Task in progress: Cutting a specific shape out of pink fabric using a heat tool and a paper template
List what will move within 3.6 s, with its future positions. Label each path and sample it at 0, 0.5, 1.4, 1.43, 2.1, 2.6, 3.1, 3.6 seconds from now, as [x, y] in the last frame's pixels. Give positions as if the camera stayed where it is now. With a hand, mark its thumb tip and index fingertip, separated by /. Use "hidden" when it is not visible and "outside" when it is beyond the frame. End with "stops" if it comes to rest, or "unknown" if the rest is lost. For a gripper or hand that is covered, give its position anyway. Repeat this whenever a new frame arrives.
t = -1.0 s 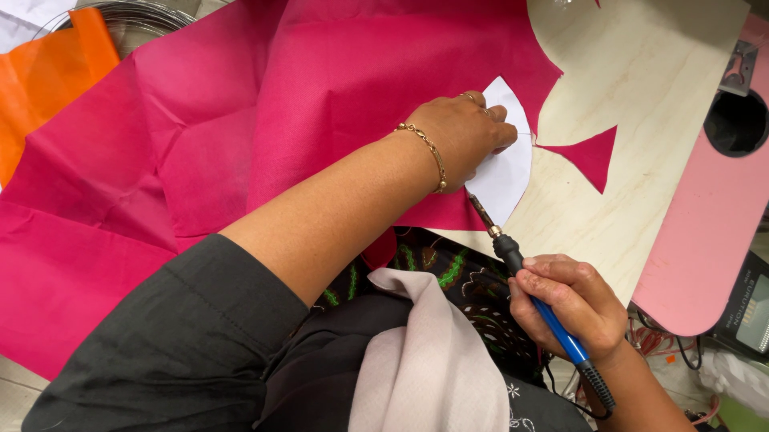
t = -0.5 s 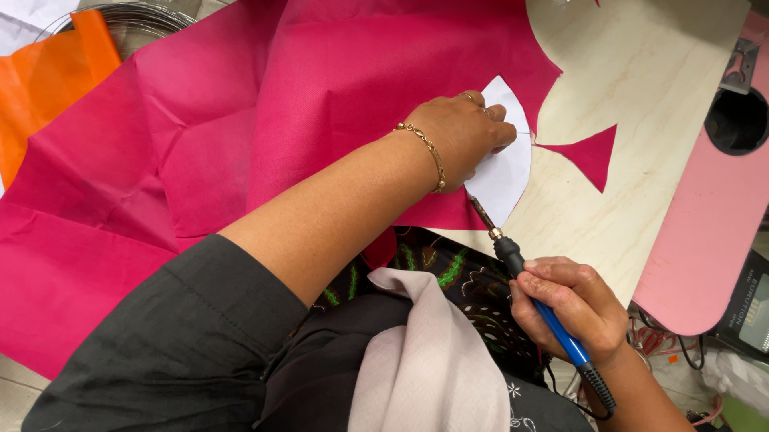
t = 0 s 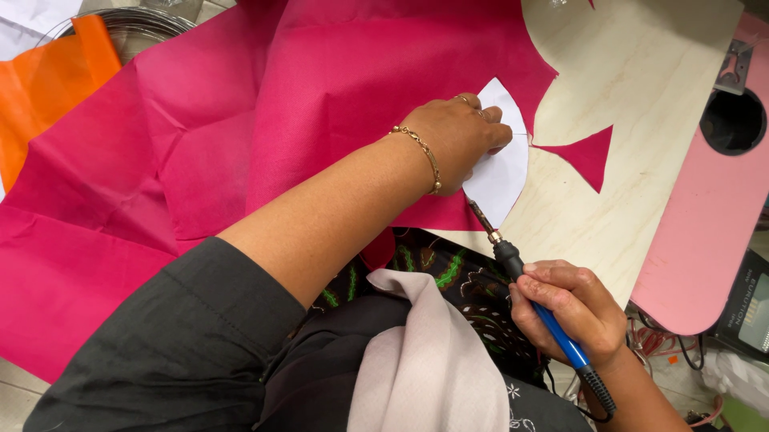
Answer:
blue soldering iron: [540, 306] [542, 310] [545, 317] [545, 317] [548, 321] [551, 324] [553, 326] [554, 330]
left hand: [461, 164]/[490, 153] [465, 174]/[487, 154] [469, 189]/[489, 153] [470, 189]/[489, 153] [474, 197]/[493, 151] [476, 199]/[499, 146] stops
right hand: [513, 281]/[524, 278] [516, 287]/[526, 282] [521, 292]/[531, 289] [521, 292]/[531, 289] [525, 297]/[533, 293] [524, 299]/[536, 295] [528, 304]/[538, 300] [529, 308]/[542, 302]

